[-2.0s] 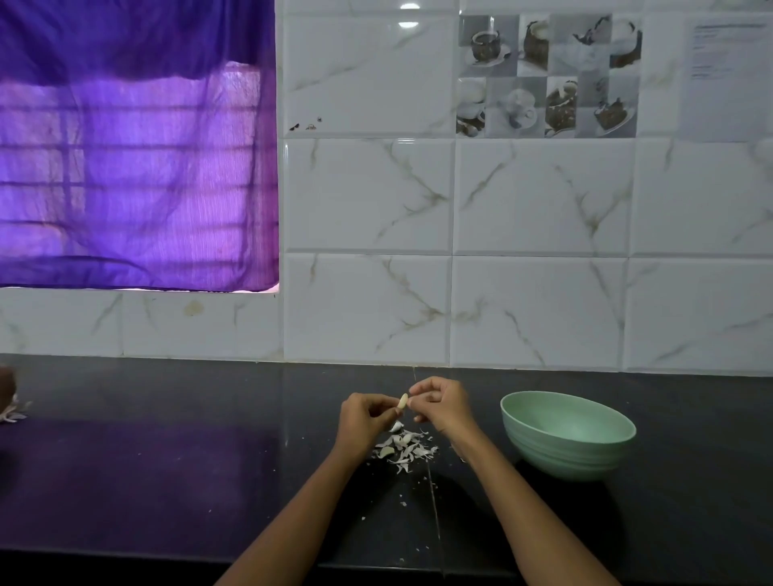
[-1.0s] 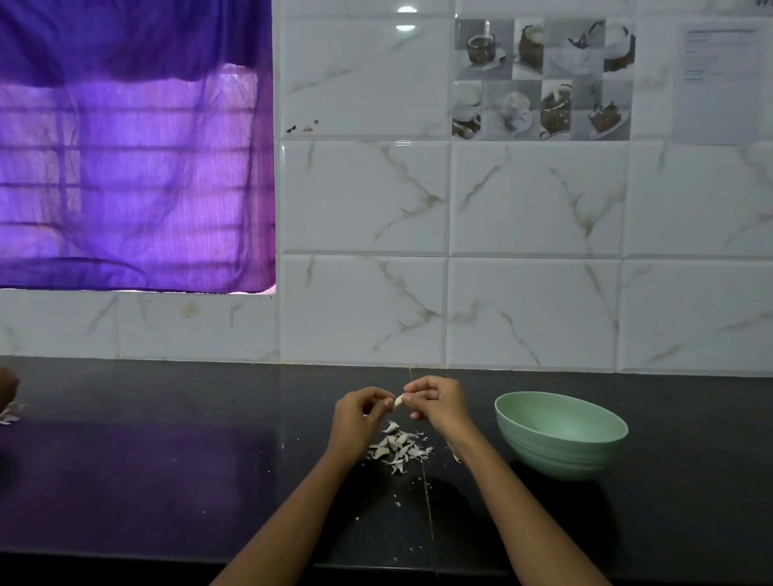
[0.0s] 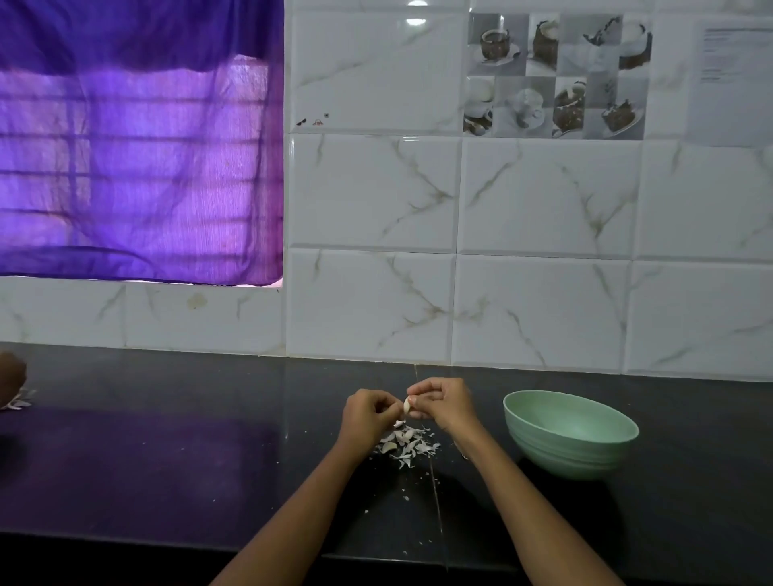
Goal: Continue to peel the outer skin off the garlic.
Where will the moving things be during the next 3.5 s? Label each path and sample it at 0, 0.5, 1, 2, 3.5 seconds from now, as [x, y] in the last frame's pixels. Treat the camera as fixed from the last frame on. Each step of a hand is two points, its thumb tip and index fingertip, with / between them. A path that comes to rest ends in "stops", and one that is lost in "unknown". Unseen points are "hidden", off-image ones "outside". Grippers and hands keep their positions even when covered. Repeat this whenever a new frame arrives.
pale garlic clove: [407, 406] [403, 400] [403, 402] [400, 400] [410, 388]
left hand: [399, 408]/[406, 414] [400, 410]/[406, 406] [400, 407]/[403, 410] [399, 403]/[402, 401] [385, 387]/[394, 392]
right hand: [410, 402]/[409, 396] [407, 404]/[405, 395] [406, 407]/[402, 397] [421, 388]/[413, 396] [418, 374]/[421, 406]

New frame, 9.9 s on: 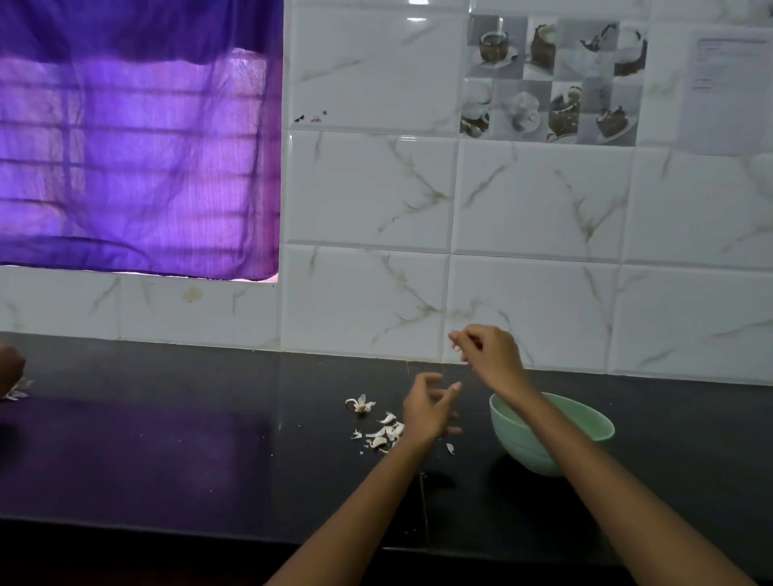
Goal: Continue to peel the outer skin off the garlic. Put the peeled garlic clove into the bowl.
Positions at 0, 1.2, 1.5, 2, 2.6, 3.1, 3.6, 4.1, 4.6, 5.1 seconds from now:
small white garlic clove: [449, 448] [449, 448] [437, 433] [417, 409] [394, 381] [396, 390] [383, 369] [386, 383] [389, 397] [387, 375]
left hand: [457, 380]/[441, 377] [377, 400]/[396, 396] [376, 410]/[375, 403] [386, 411]/[383, 414] [386, 383]/[384, 387] [360, 388]/[365, 379] [344, 388]/[355, 383] [362, 389]/[368, 388] [375, 387]/[380, 396] [387, 380]/[390, 376]
right hand: [453, 332]/[455, 351] [442, 368]/[439, 362] [441, 422]/[436, 414] [401, 381]/[398, 382] [395, 388]/[391, 394] [401, 390]/[396, 388] [387, 371]/[384, 372] [393, 409]/[386, 414] [395, 401]/[391, 399] [389, 381]/[393, 382]

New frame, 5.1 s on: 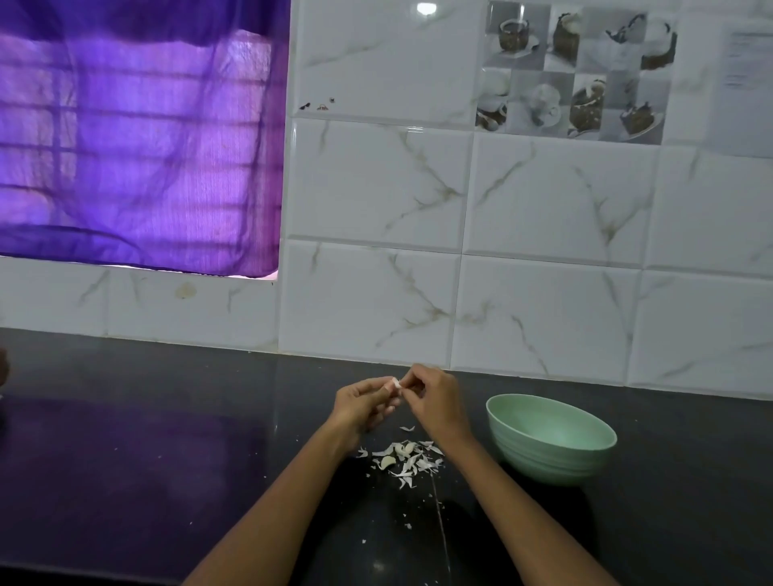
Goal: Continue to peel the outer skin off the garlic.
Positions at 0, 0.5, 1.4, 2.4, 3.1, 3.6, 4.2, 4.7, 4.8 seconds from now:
small white garlic clove: [396, 383] [389, 383] [394, 394] [401, 395] [395, 399] [393, 402] [397, 387] stops
left hand: [395, 389]/[399, 384] [392, 387]/[395, 386] [394, 392]/[403, 390] [401, 402]/[403, 399] [395, 402]/[398, 403] [392, 403]/[395, 403] [399, 391]/[404, 389] [402, 396]/[408, 389] [396, 389]/[399, 384]
right hand: [397, 390]/[402, 391] [395, 383]/[386, 372] [395, 396]/[396, 393] [398, 391]/[402, 400] [399, 394]/[404, 402] [403, 401]/[396, 408] [405, 388]/[404, 394] stops

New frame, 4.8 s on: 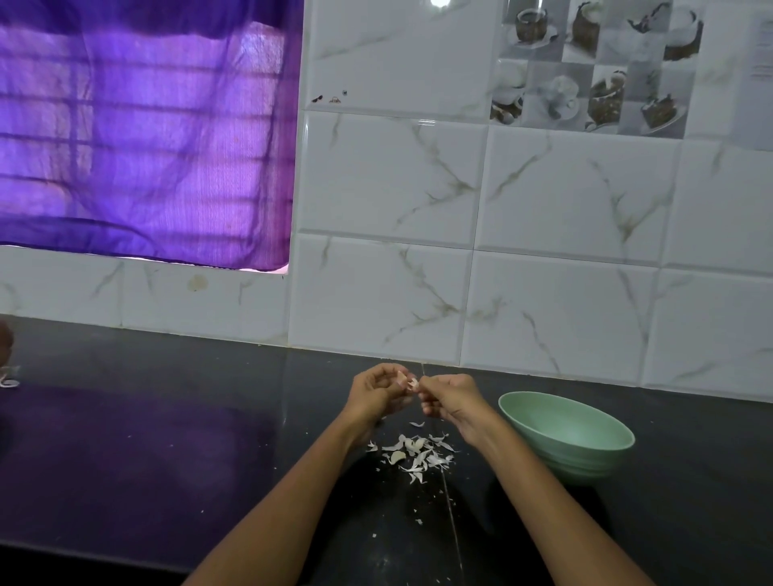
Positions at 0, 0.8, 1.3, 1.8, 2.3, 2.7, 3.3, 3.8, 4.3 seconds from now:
small white garlic clove: [412, 383] [407, 393] [407, 393] [410, 410] [413, 406] [414, 401] [410, 392] stops
left hand: [407, 384]/[410, 378] [413, 403]/[406, 388] [415, 405]/[406, 392] [417, 416]/[405, 406] [413, 417]/[411, 408] [413, 406]/[412, 404] [407, 397]/[409, 397] [416, 399]/[414, 398] [410, 399]/[406, 399]
right hand: [414, 388]/[414, 393] [409, 385]/[408, 385] [410, 397]/[412, 390] [412, 412]/[416, 409] [412, 409]/[414, 406] [414, 398]/[418, 399] [418, 382]/[417, 394] [417, 399]/[417, 403] [418, 391]/[413, 401]

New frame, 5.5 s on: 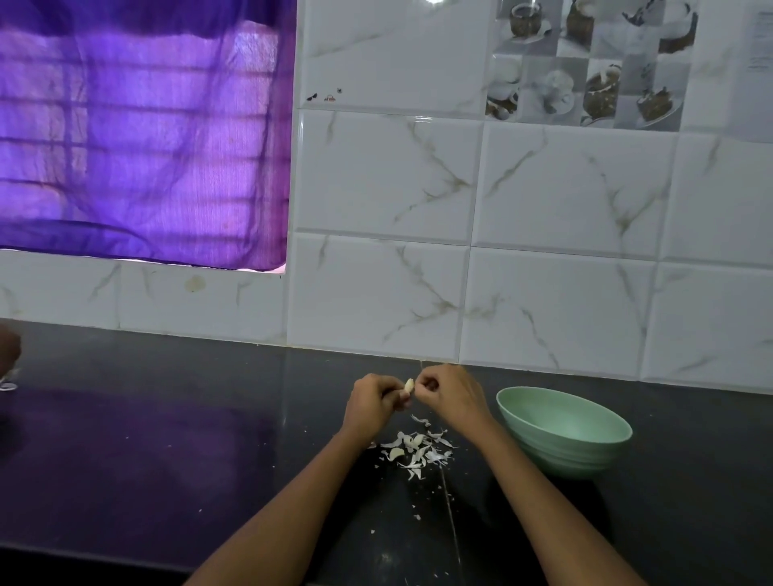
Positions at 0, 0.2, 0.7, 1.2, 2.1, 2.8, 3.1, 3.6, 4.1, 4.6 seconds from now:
left hand: [405, 393]/[411, 399] [400, 392]/[411, 399] [406, 390]/[414, 406] [390, 385]/[402, 397] [418, 400]/[409, 396] [409, 399]/[405, 392] [415, 398]/[407, 395] [414, 400]/[406, 396] [406, 397]/[410, 395] [399, 388]/[408, 389]
right hand: [416, 383]/[416, 391] [411, 390]/[406, 374] [415, 389]/[414, 393] [417, 390]/[402, 387] [414, 394]/[413, 400] [419, 377]/[425, 371] [413, 397]/[412, 403] [417, 387]/[416, 388] [417, 386]/[417, 400] [416, 386]/[414, 395]

